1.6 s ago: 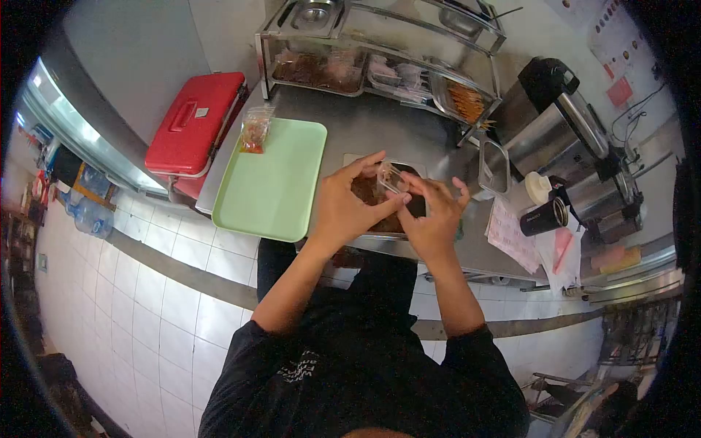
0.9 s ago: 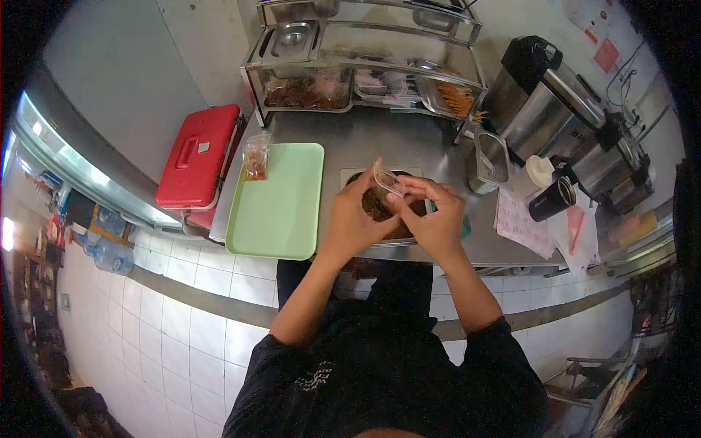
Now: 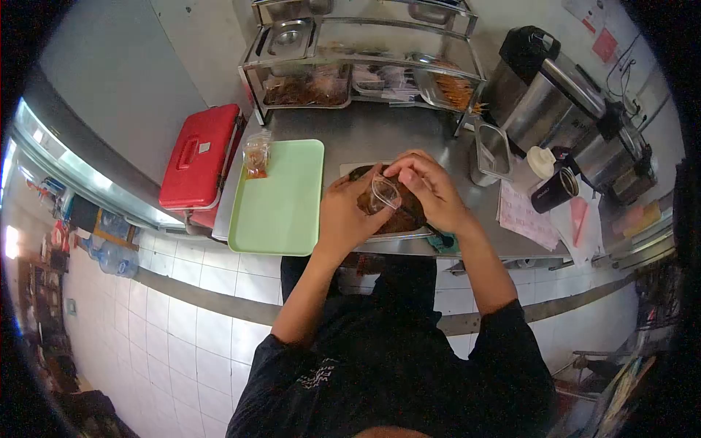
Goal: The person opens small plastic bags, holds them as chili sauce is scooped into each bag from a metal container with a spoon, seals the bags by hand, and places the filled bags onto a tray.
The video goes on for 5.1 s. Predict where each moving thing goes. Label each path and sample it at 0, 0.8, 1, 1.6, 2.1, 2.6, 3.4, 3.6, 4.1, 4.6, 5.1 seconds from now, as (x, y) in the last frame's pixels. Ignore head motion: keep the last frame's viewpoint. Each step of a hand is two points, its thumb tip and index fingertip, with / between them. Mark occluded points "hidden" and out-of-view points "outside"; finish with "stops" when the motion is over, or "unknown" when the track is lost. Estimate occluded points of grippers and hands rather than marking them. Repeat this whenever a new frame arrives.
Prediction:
small clear plastic bag: (382, 194) (384, 190) (384, 189) (384, 191) (380, 188) (383, 190) (391, 187) (391, 183) (390, 195) (392, 201) (353, 213)
left hand: (396, 203)/(379, 165) (389, 203)/(376, 161) (388, 202)/(377, 162) (392, 202)/(380, 165) (391, 200)/(375, 161) (388, 202)/(372, 164) (394, 200)/(377, 162) (396, 196)/(378, 162) (375, 192)/(375, 177) (379, 198)/(379, 191) (345, 201)/(346, 179)
right hand: (402, 175)/(391, 170) (383, 211)/(390, 180) (384, 207)/(391, 179) (393, 187)/(396, 178) (399, 204)/(396, 188) (390, 200)/(391, 163) (416, 186)/(411, 171) (415, 175)/(422, 145) (402, 191)/(401, 181) (406, 191)/(403, 186) (368, 197)/(366, 193)

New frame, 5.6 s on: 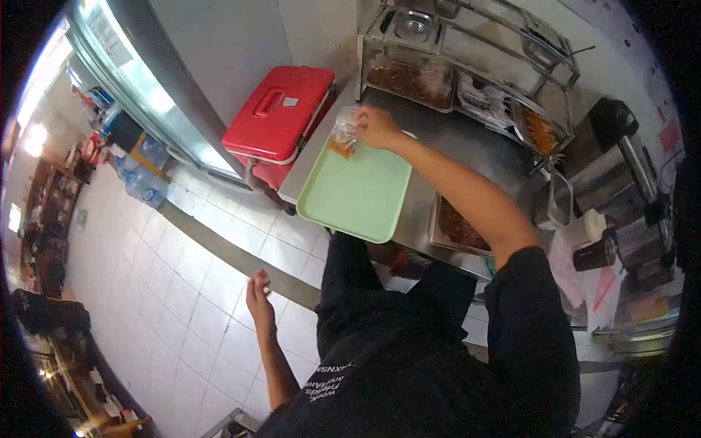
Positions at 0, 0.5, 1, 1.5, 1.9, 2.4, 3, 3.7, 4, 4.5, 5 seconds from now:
small clear plastic bag: hidden hidden hidden hidden hidden hidden hidden (441, 294) (448, 277) (423, 279) (418, 268)
left hand: (254, 277)/(261, 270) (402, 310)/(405, 288) (498, 285)/(514, 268) (377, 289)/(376, 271) (314, 289)/(318, 284) (309, 287)/(290, 270) (442, 361)/(457, 319) (425, 295)/(421, 286) (441, 289)/(442, 279) (416, 296)/(416, 288) (412, 285)/(412, 281)
right hand: (348, 126)/(352, 113) (546, 196)/(543, 180) (518, 283)/(519, 283) (554, 185)/(555, 186) (560, 179)/(562, 177) (573, 166)/(575, 166) (429, 341)/(437, 332) (451, 306)/(451, 296) (440, 307)/(449, 278) (424, 301)/(424, 283) (416, 308)/(420, 278)

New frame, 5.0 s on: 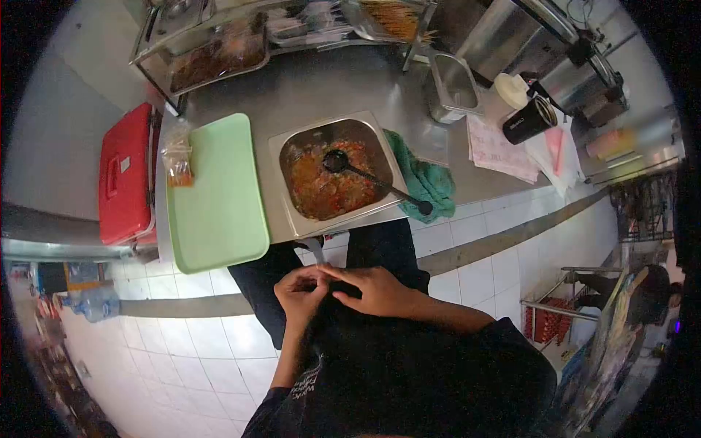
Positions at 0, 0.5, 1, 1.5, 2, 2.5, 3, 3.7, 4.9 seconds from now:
small clear plastic bag: (317, 254) (345, 258) (357, 252) hidden hidden hidden (339, 278) (305, 276) (318, 266)
small clear plastic bag: hidden (424, 150) (470, 78) hidden hidden hidden hidden hidden hidden
left hand: (323, 274)/(320, 269) (344, 278)/(342, 274) (355, 275)/(356, 269) (334, 260)/(323, 255) (338, 247)/(305, 220) (303, 244)/(289, 228) (333, 288)/(335, 276) (308, 287)/(285, 263) (322, 285)/(321, 287)
right hand: (340, 297)/(323, 267) (437, 155)/(441, 151) (484, 79)/(491, 74) (424, 252)/(422, 239) (400, 230)/(402, 218) (410, 228)/(410, 225) (330, 304)/(339, 268) (315, 297)/(306, 278) (329, 290)/(327, 279)

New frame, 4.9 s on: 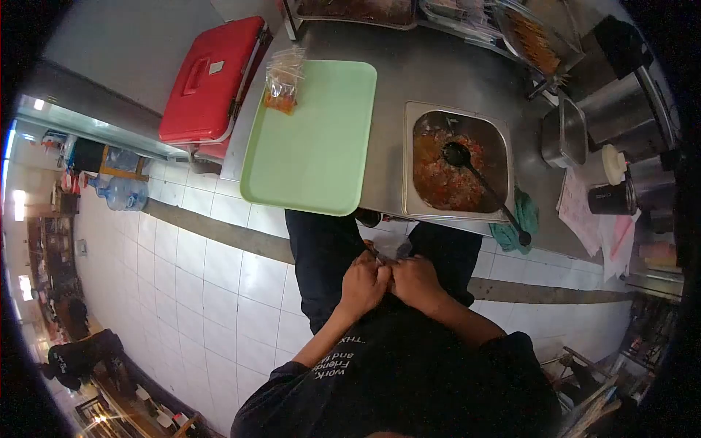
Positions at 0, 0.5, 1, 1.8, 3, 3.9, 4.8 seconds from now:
small clear plastic bag: (387, 247) (380, 245) (383, 245) (377, 268) (396, 275) (370, 259) (380, 247)
black long-handled spoon: (487, 188) (487, 188) (487, 188) (487, 162) (468, 206) (466, 212) (497, 214)
left hand: (383, 267)/(379, 268) (375, 259)/(370, 265) (377, 273)/(378, 236) (395, 278)/(375, 238) (371, 266)/(407, 218) (357, 250)/(367, 201) (369, 267)/(351, 201)
right hand: (387, 274)/(389, 263) (385, 267)/(386, 249) (394, 275)/(390, 260) (505, 179)/(505, 163) (492, 212)/(485, 204) (494, 229)/(485, 212) (511, 232)/(515, 222)

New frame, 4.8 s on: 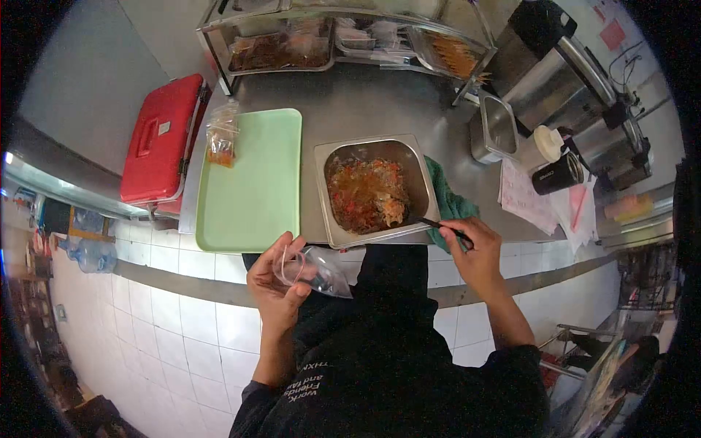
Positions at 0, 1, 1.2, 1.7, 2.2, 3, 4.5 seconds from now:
small clear plastic bag: (313, 270) (354, 181) (364, 172) (367, 163) (365, 170) (360, 167) (368, 175)
black long-handled spoon: (426, 221) (447, 191) (453, 164) (419, 166) (419, 174) (411, 174) hidden
left hand: (303, 288)/(285, 236) (373, 203)/(346, 157) (383, 190)/(357, 148) (389, 188)/(356, 144) (388, 186)/(322, 113) (376, 183)/(310, 113) (388, 208)/(313, 121)
right hand: (442, 234)/(444, 224) (463, 211)/(466, 206) (474, 191)/(479, 185) (443, 191)/(453, 185) (447, 200)/(453, 189) (438, 196)/(444, 187) (395, 210)/(402, 171)

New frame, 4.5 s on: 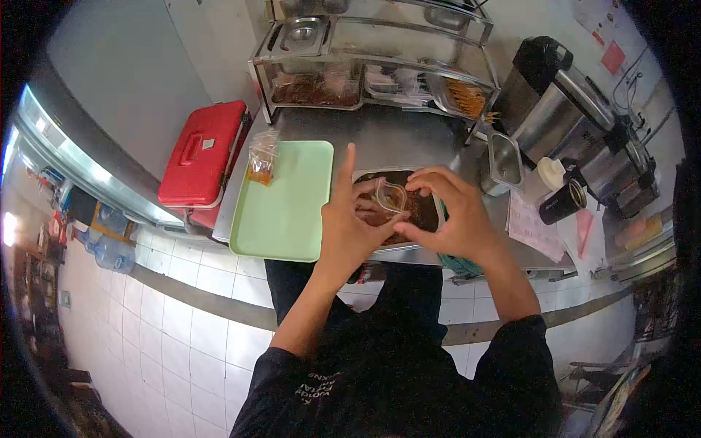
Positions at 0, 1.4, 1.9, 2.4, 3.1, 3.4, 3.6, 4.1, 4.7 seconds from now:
small clear plastic bag: (388, 199) (391, 212) (334, 218) (261, 163) stops
small clear plastic bag: hidden hidden hidden hidden (502, 151) (441, 315) (393, 310) (355, 291) (350, 286)
left hand: (402, 218)/(348, 146) (371, 209)/(372, 204) (303, 217)/(299, 203) (261, 341)/(267, 337) (234, 289)/(233, 276) (367, 328)/(361, 278) (380, 316)/(384, 297) (339, 296)/(340, 289) (345, 301)/(340, 296)
right hand: (407, 217)/(413, 186) (396, 200)/(398, 175) (312, 212)/(296, 177) (281, 127)/(283, 98) (508, 153)/(511, 154) (442, 329)/(450, 314) (390, 324)/(396, 311) (362, 300)/(372, 292) (351, 314)/(355, 295)

